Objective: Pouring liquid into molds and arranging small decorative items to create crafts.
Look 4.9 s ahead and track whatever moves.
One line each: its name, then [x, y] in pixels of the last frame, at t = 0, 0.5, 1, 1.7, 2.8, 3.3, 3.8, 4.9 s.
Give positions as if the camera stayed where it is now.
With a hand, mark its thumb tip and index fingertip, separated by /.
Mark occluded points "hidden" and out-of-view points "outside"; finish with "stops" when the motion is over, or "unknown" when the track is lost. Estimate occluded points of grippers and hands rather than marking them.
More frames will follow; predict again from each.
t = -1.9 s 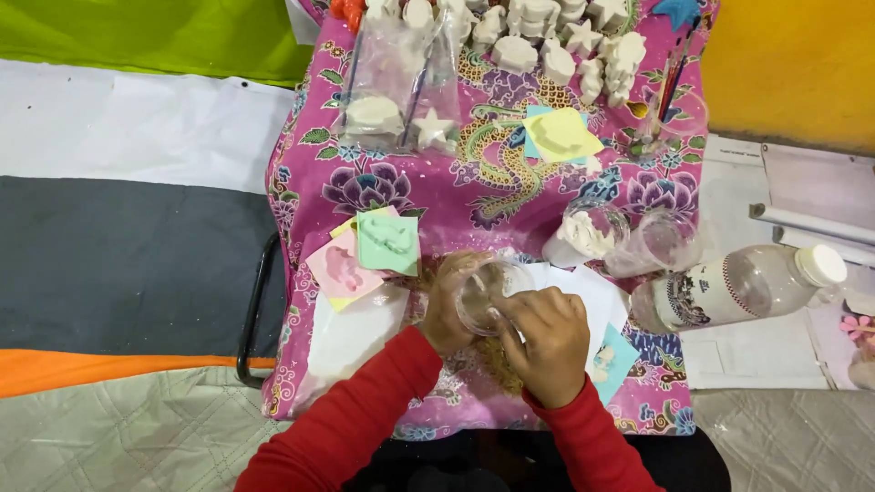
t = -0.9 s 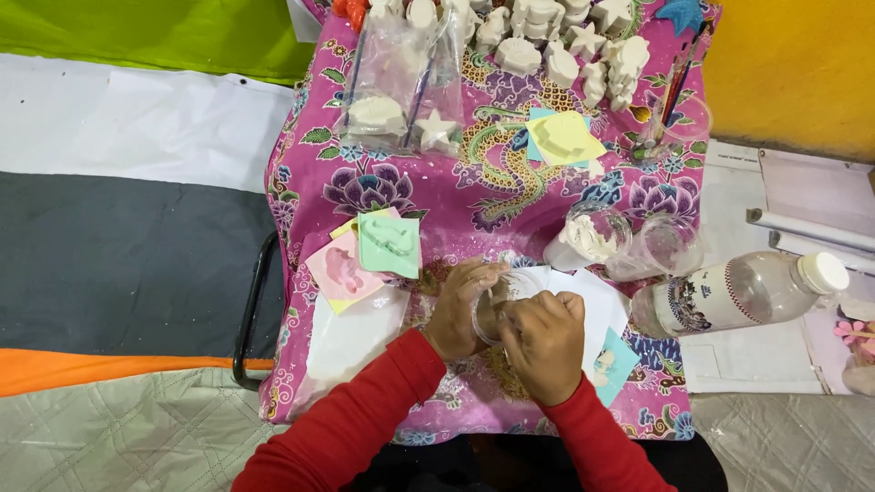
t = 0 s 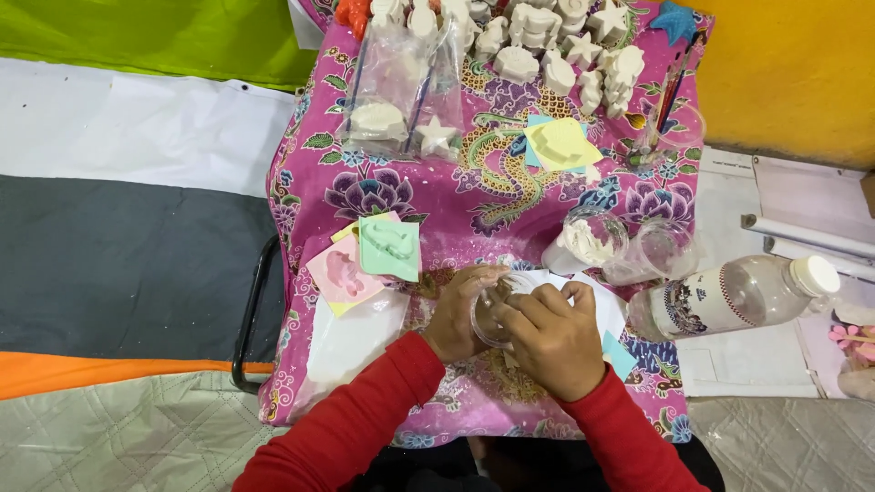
left hand: [521, 324]/[499, 279] [517, 315]/[498, 282] [511, 310]/[490, 279] [515, 307]/[503, 293] [517, 325]/[497, 294] [508, 309]/[492, 285] [522, 333]/[498, 287] [518, 323]/[495, 289]
right hand: [508, 311]/[500, 314] [515, 306]/[510, 311] [518, 313]/[497, 320] [507, 317]/[509, 325] [509, 314]/[508, 321] [508, 323]/[496, 324] [511, 310]/[516, 323] [511, 313]/[513, 322]

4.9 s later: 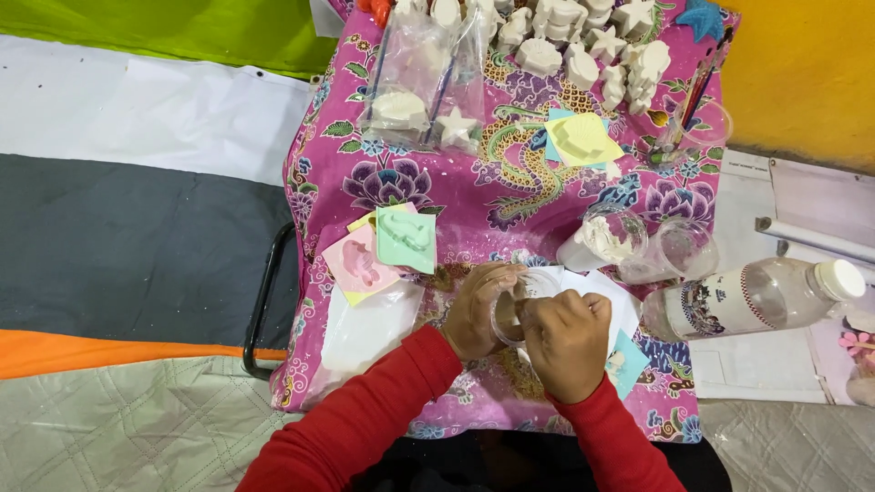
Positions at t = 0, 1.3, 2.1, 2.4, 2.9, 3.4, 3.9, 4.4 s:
left hand: [537, 317]/[514, 282] [519, 294]/[512, 278] [533, 319]/[514, 284] [521, 301]/[512, 286] [537, 323]/[518, 288] [531, 323]/[512, 288] [536, 329]/[506, 286] [529, 324]/[512, 292]
right hand: [528, 308]/[529, 317] [536, 309]/[523, 311] [528, 315]/[525, 325] [536, 328]/[519, 328] [537, 308]/[538, 323] [532, 317]/[529, 330] [546, 322]/[537, 326] [527, 318]/[522, 326]

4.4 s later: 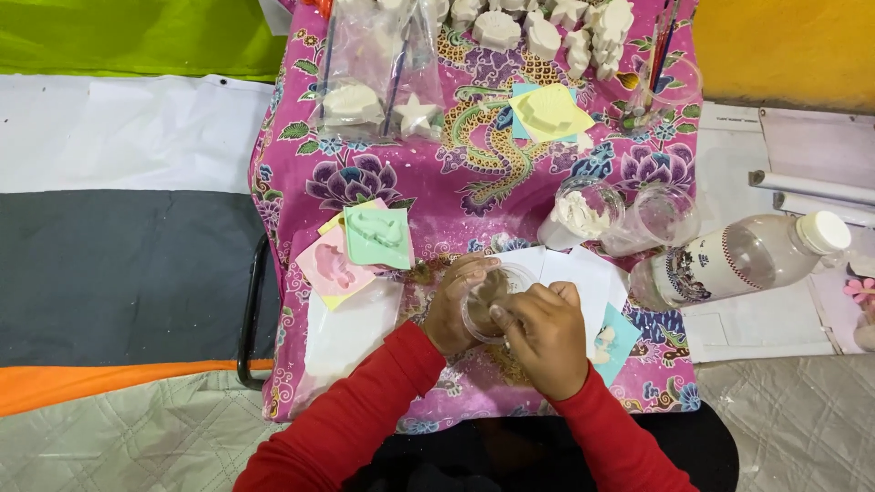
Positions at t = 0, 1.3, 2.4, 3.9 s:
small stirring spoon: hidden [501, 309] [503, 326] [498, 328]
left hand: [507, 311]/[486, 280] [517, 315]/[487, 283] [521, 315]/[472, 266] [519, 319]/[478, 269]
right hand: [501, 306]/[497, 314] [512, 307]/[512, 310] [527, 347]/[521, 345] [524, 342]/[514, 346]

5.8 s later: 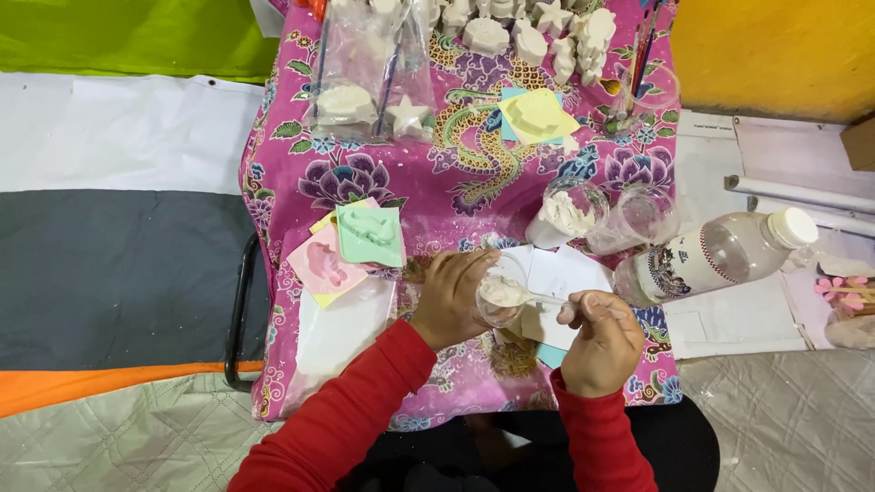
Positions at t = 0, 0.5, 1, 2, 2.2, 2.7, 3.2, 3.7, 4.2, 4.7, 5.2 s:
clear plastic mixing cup: [499, 290] [471, 270] [471, 272] [488, 309] [492, 309] [488, 302] [481, 296] [497, 307] [489, 297] stops
small stirring spoon: [530, 297] [650, 347] [632, 352] hidden hidden [505, 302] [497, 316] [496, 308] [494, 300] [492, 293] hidden
left hand: [517, 312]/[497, 257] [508, 293]/[462, 236] [502, 297]/[457, 237] [514, 316]/[506, 284] [512, 317]/[486, 284] [505, 310]/[478, 278] [496, 315]/[464, 270] [500, 306]/[496, 290] [503, 311]/[486, 277] [500, 305]/[483, 277] [498, 300]/[485, 275]
right hand: [590, 302]/[577, 302] [685, 368]/[668, 374] [652, 381]/[643, 384] [524, 323]/[505, 326] [513, 304]/[510, 318] [526, 304]/[515, 303] [527, 335]/[518, 330] [500, 304]/[501, 315] [505, 295]/[501, 301] [504, 296]/[496, 298] [490, 305]/[493, 316]

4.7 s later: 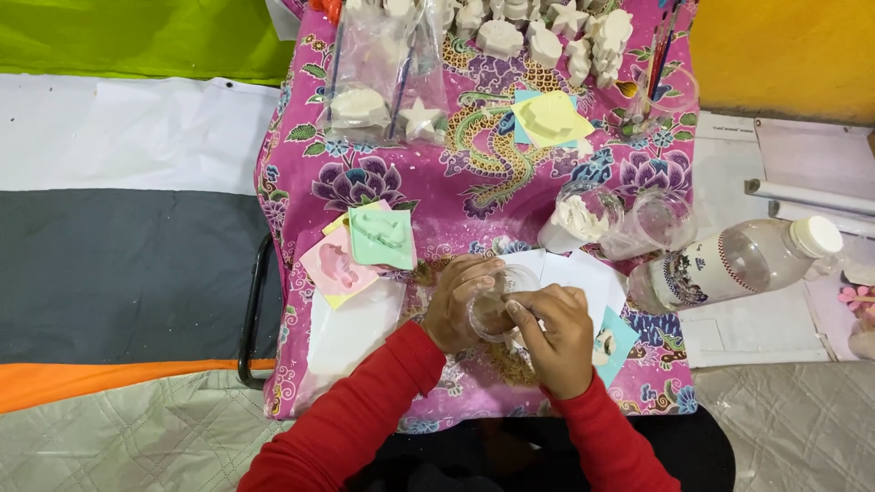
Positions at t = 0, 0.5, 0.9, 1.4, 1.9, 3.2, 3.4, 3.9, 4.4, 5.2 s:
clear plastic mixing cup: [499, 301] [498, 302] [494, 298] [495, 287] [486, 261] [504, 218] stops
green silicone mold: [381, 236] [381, 236] [381, 236] [381, 236] [381, 236] [381, 232] [369, 224] [318, 200] [309, 201] [320, 204]
left hand: [511, 311]/[494, 283] [509, 306]/[496, 280] [519, 319]/[493, 268] [522, 307]/[495, 254] [511, 292]/[475, 231] [352, 232]/[343, 217] [342, 224]/[332, 209] [298, 219]/[293, 212] [296, 220]/[290, 216] [300, 223]/[297, 218]
right hand: [515, 302]/[506, 304] [500, 311]/[503, 322] [510, 295]/[507, 305] [508, 295]/[503, 296] [486, 293]/[515, 238] [493, 253]/[529, 207] [499, 264]/[536, 216] [435, 265]/[432, 254] [408, 257]/[406, 243] [384, 219]/[387, 215]

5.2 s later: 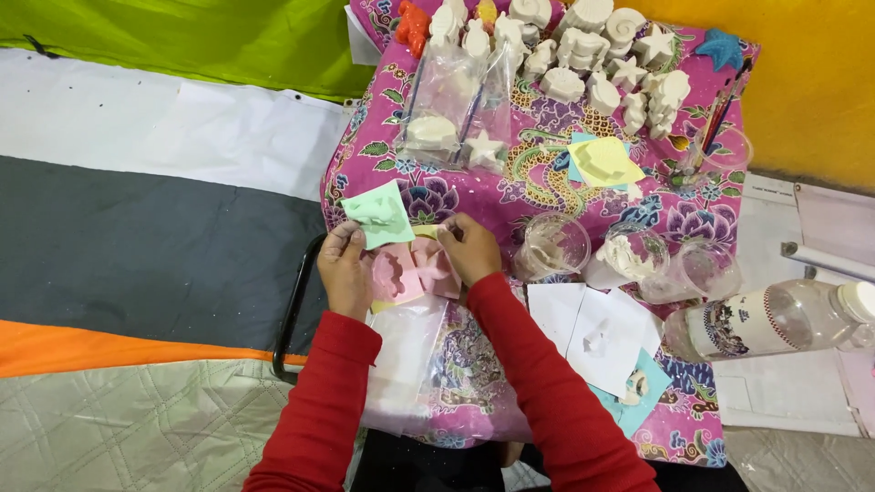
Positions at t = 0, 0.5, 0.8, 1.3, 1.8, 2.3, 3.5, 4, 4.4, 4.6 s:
green silicone mold: [379, 215] [379, 215] [380, 215] [417, 240] stops
yellow silicone mold: [428, 231] [440, 216] [462, 206] [479, 276] [455, 279] [457, 293] [435, 306] [565, 335] [593, 324] [594, 326]
left hand: [359, 230]/[356, 225] [359, 230]/[357, 225] [360, 231]/[357, 225] [413, 253]/[410, 245] [403, 253]/[401, 242] [440, 273]/[449, 250] [412, 297]/[409, 273] [551, 313]/[547, 294] [583, 304]/[582, 285] [587, 307]/[587, 290]
right hand: [436, 236]/[438, 232] [469, 210]/[465, 207] [501, 206]/[493, 203] [518, 258]/[518, 254] [486, 262]/[492, 254] [490, 294]/[492, 287] [466, 337]/[469, 331] [624, 355]/[628, 344] [608, 353]/[616, 339] [607, 351]/[610, 347]

